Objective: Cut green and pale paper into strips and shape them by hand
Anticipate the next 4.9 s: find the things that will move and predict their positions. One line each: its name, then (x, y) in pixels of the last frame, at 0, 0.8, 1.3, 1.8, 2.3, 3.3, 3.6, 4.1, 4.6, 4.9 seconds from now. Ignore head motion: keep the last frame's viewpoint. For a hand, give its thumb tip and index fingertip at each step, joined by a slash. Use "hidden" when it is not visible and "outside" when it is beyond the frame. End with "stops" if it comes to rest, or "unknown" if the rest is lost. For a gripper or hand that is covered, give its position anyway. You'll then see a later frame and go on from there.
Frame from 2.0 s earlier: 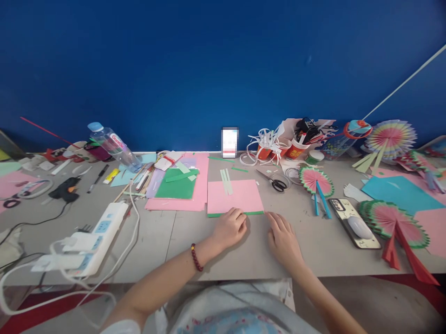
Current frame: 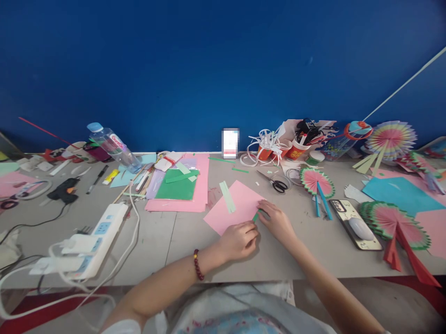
right hand: (262, 211)/(255, 208) (261, 212)/(255, 207) (260, 212)/(255, 206) (262, 210)/(256, 206) (261, 212)/(255, 207) (262, 212)/(256, 210) (261, 211)/(255, 208) (264, 212)/(257, 209) (268, 220)/(257, 215) (270, 222)/(258, 217)

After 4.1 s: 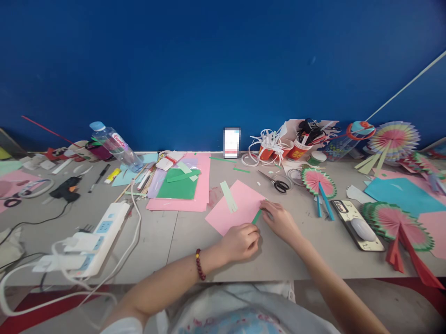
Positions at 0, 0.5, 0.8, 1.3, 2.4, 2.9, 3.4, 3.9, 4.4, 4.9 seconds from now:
pink paper sheet with green edge: (236, 207) (236, 206) (237, 206) (241, 201) (241, 195) (240, 202) stops
long green paper strip: (224, 160) (224, 160) (224, 160) (224, 160) (224, 160) (224, 160) (224, 160) (223, 160) (223, 195) (231, 194)
left hand: (255, 241)/(260, 241) (256, 240)/(261, 241) (255, 239)/(260, 238) (248, 227)/(252, 217) (251, 228)/(255, 214) (248, 227)/(251, 221) (246, 225)/(250, 219) (246, 225)/(250, 220) (236, 199)/(237, 201) (239, 201)/(242, 204)
right hand: (266, 212)/(259, 209) (270, 220)/(258, 215) (271, 222)/(260, 217) (268, 228)/(257, 217) (262, 225)/(257, 213) (255, 181)/(248, 179) (237, 162)/(234, 162) (237, 162)/(235, 163) (240, 194)/(239, 197) (240, 206)/(241, 204)

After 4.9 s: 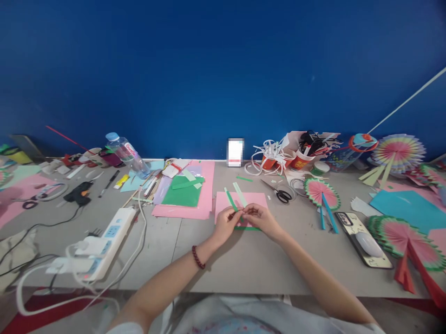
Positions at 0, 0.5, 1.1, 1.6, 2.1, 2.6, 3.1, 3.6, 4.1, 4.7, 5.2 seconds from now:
long green paper strip: (233, 203) (235, 208) (234, 205) (245, 198) stops
thin white tape roll: (298, 186) (298, 186) (298, 186) (298, 186) (298, 186) (298, 186) (298, 186) (298, 186) (298, 186) (293, 182) (289, 178)
left hand: (242, 211)/(244, 213) (242, 211)/(238, 224) (231, 200)/(229, 209) (208, 174)/(210, 175) (199, 163)/(199, 163) (201, 162)/(203, 163) (246, 210)/(245, 214) (249, 215)/(246, 218) stops
right hand: (243, 216)/(244, 213) (242, 218)/(245, 219) (245, 214)/(247, 216) (261, 202)/(258, 199) (265, 201)/(260, 197) (277, 196)/(272, 192) (254, 206)/(251, 209) (247, 214)/(251, 216) (258, 195)/(256, 197) (287, 184)/(285, 184) (292, 174)/(289, 174)

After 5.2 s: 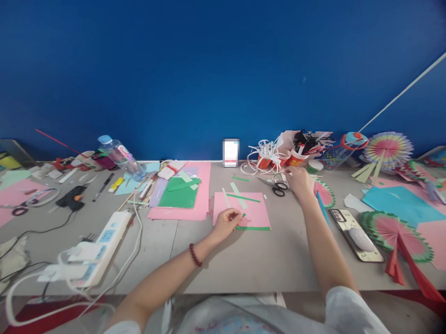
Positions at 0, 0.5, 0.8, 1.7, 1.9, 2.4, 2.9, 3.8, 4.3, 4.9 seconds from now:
thin white tape roll: (284, 177) (273, 187) (254, 211) (249, 215) (247, 212) stops
left hand: (245, 215)/(242, 219) (243, 213)/(241, 217) (240, 215)/(242, 218) (238, 211)/(239, 215) (238, 211)/(237, 214) (238, 210)/(237, 214) (237, 210)/(237, 213) (236, 209)/(234, 215) (238, 212)/(237, 217) (240, 214)/(240, 218)
right hand: (287, 173)/(285, 173) (276, 178)/(274, 178) (252, 199)/(250, 200) (244, 213)/(243, 208) (243, 219)/(241, 207) (243, 214)/(245, 216) (244, 215)/(241, 213) (246, 212)/(243, 211) (247, 212)/(245, 214) (245, 213)/(245, 215)

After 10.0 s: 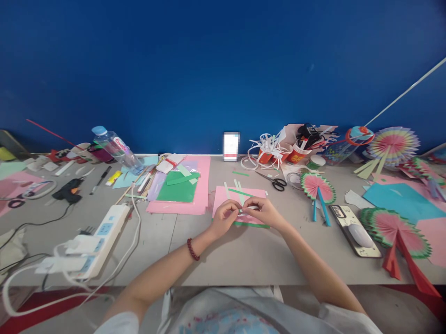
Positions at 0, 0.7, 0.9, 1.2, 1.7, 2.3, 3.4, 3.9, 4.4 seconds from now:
thin white tape roll: (246, 210) (246, 210) (246, 210) (246, 210) (247, 208) (246, 206) (240, 206) (229, 200) (227, 202)
black-handled scissors: (273, 181) (273, 181) (273, 181) (273, 181) (273, 181) (273, 181) (276, 184) (250, 211) (241, 221)
left hand: (239, 210)/(239, 216) (239, 210)/(239, 216) (239, 210)/(240, 217) (240, 211)/(239, 217) (240, 210)/(239, 217) (242, 212)/(239, 218) (235, 203)/(235, 212) (222, 196)/(219, 203) (217, 199)/(215, 207)
right hand: (243, 209)/(245, 211) (243, 209)/(244, 211) (243, 209)/(243, 211) (243, 210)/(243, 211) (244, 208)/(240, 208) (244, 210)/(242, 202) (278, 188)/(277, 186) (247, 215)/(248, 212) (248, 226)/(243, 230)

